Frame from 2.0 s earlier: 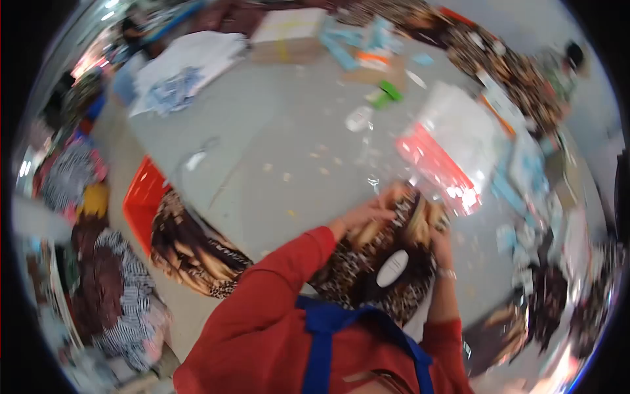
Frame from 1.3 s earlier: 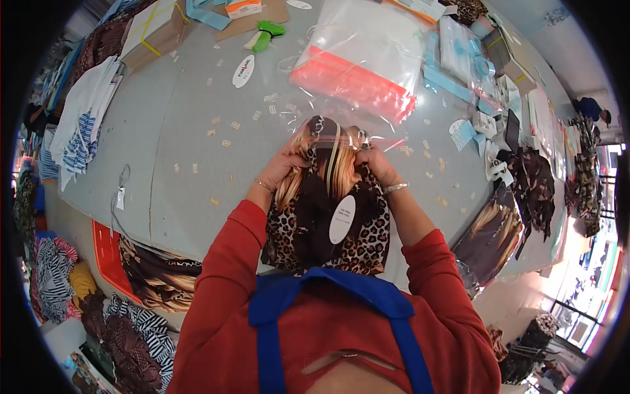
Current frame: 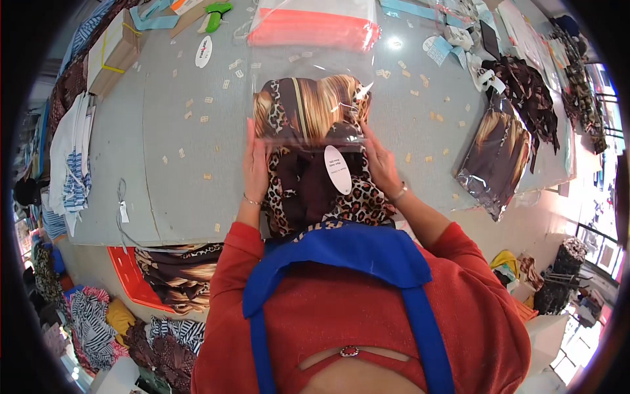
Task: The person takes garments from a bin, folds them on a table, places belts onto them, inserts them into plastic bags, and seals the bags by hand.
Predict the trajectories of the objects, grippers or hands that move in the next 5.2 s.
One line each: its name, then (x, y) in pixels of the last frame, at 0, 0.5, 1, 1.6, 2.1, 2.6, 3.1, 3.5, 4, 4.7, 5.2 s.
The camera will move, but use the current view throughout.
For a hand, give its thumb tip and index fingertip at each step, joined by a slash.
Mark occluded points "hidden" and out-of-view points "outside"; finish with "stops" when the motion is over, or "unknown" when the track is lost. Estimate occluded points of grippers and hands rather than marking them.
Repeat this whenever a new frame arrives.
folded brown leopard-print dress: (317, 156) (326, 165) (324, 162) (313, 89) (315, 95) (313, 134) (313, 114) (312, 118) (311, 113) (315, 101) (317, 98)
clear plastic bag: (311, 97) (327, 125) (326, 125) (313, 89) (314, 103) (312, 136) (313, 116) (312, 120) (311, 115) (315, 101) (317, 98)
thin red adhesive backing strip: (307, 143) hidden hidden hidden (321, 171) (331, 217) (346, 189) (321, 189) (326, 188) (359, 223) (352, 215)
left hand: (243, 134)/(249, 123) (273, 181)/(270, 164) (272, 184)/(276, 168) (260, 143)/(265, 125) (274, 177)/(274, 162) (317, 214)/(288, 172) (336, 210)/(346, 199) (275, 191)/(248, 162) (317, 169)/(348, 160) (318, 153)/(354, 149) (317, 153)/(351, 155)
right hand: (366, 141)/(364, 123) (373, 182)/(370, 164) (371, 174)/(361, 166) (372, 136)/(359, 130) (378, 164)/(368, 158) (343, 158)/(343, 148) (269, 206)/(254, 188) (365, 194)/(365, 203) (349, 191)/(348, 186) (399, 257)/(396, 250) (382, 181)/(369, 178)

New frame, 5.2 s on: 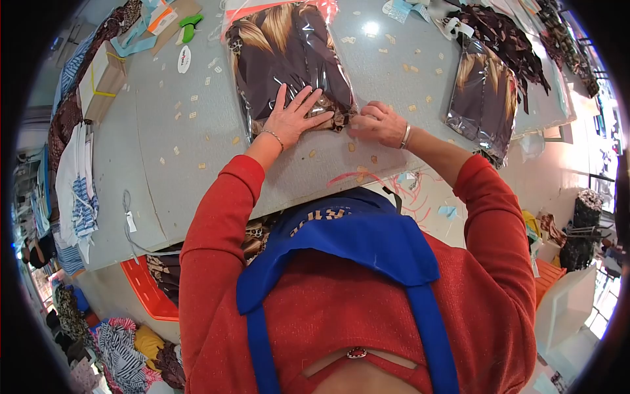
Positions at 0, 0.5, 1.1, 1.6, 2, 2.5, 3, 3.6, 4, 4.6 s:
folded brown leopard-print dress: (287, 69) (288, 71) (281, 93) (276, 102) (275, 104) (273, 101) (319, 96) (491, 84) stops
clear plastic bag: (287, 69) (288, 71) (281, 93) (276, 102) (275, 104) (273, 101) (319, 96) (491, 84) stops
brown and gold leopard-print dress: (167, 276) (167, 276) (167, 276) (167, 276) (167, 276) (167, 276) (167, 276) (167, 276) (192, 278) (166, 317)
left hand: (299, 120)/(331, 114) (291, 134)/(313, 123) (281, 189)/(284, 168) (266, 185)/(264, 181) (262, 182)/(255, 186) (246, 170)/(227, 160) (339, 158)/(328, 131) (207, 229)/(191, 230) (200, 258)/(204, 267) (155, 296)/(159, 284)
right hand: (368, 134)/(354, 132) (360, 128)/(361, 126) (360, 133)/(362, 131) (354, 137)/(356, 137) (343, 131)/(349, 130) (341, 130)/(329, 114) (349, 89)/(362, 80) (521, 72)/(520, 71) (404, 53)/(403, 40) (222, 272)/(203, 252)

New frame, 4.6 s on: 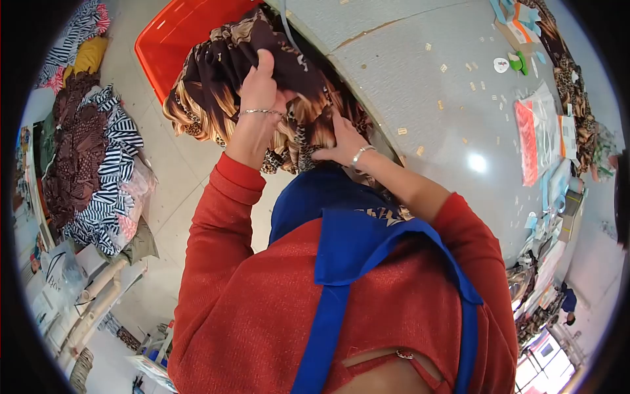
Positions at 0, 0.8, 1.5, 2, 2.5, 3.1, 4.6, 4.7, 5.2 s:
brown and gold leopard-print dress: (271, 94) (342, 74) (456, 32) hidden (530, 241) (507, 207) (486, 210) (476, 205) (480, 243)
left hand: (262, 48)/(281, 52) (320, 68)/outside unknown
right hand: (319, 145)/(333, 110) outside unknown

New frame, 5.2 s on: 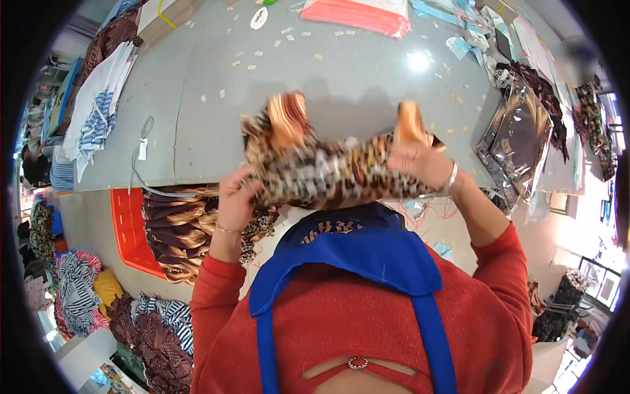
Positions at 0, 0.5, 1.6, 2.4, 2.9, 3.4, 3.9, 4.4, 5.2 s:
brown and gold leopard-print dress: (335, 167) (311, 244) (276, 296) (342, 75) (357, 35) (339, 49) (340, 55) (334, 77) (329, 100)
left hand: (263, 186)/(265, 173) (271, 268)/(272, 261) unknown
right hand: (387, 161)/(392, 169) (372, 243)/(377, 239) unknown

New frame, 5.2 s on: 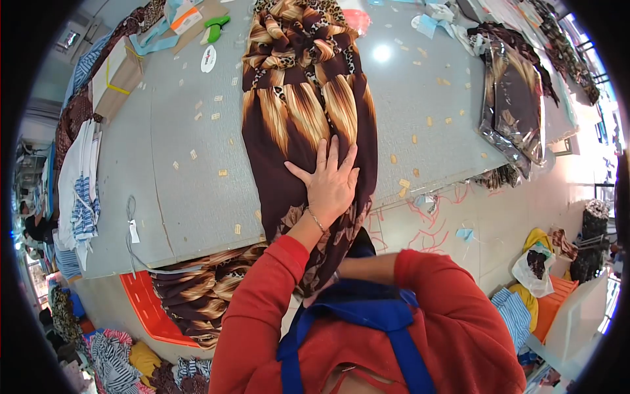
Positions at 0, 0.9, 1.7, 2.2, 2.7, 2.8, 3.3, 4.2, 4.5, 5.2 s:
brown and gold leopard-print dress: (310, 128) (315, 143) (309, 80) (309, 72) (308, 79) (298, 83) (319, 151) (314, 93) (314, 111) (314, 111)
left hand: (356, 170)/(354, 146) (361, 280)/(365, 277) (330, 109)/(315, 103) (277, 14)/(256, 7) (270, 25)/(267, 18) (270, 36)/(268, 27) (305, 192)/(307, 187) (304, 72)/(307, 51) (344, 79)/(335, 53) (348, 112)/(336, 89)
right hand: (306, 283)/(303, 279) (361, 233)/(335, 251) outside outside outside (306, 14)/outside (375, 181)/(363, 178) (418, 86)/(412, 82) (453, 56)/(454, 58) (468, 27)/(472, 28)

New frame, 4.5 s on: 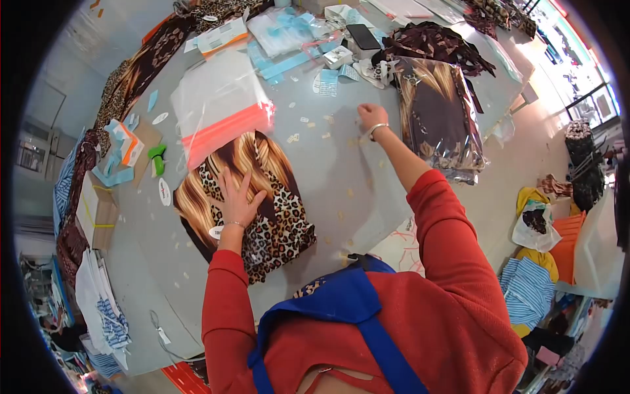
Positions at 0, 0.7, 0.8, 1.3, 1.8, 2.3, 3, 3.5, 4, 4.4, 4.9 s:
dark brown fabric belt: hidden hidden hidden hidden hidden (407, 54) (398, 40) (381, 83) (323, 128) (214, 243) (251, 331)
left hand: (263, 193)/(249, 172) (278, 216)/(263, 199) (278, 215)/(263, 198) (277, 215)/(262, 197) (277, 216)/(261, 201) (275, 217)/(261, 201) (276, 216)/(260, 201) (301, 195)/(280, 165) (240, 185)/(268, 184) (156, 320)/(165, 318) (193, 310)/(194, 300)
right hand: (357, 108)/(360, 106) (366, 61)/(371, 58) (376, 59)/(382, 59) (384, 49)/(393, 50) (394, 53)/(404, 40) (396, 60)/(397, 53) (393, 26)/(390, 24) (276, 170)/(265, 165) (355, 116)/(370, 91) (411, 69)/(402, 70) (251, 341)/(255, 319)

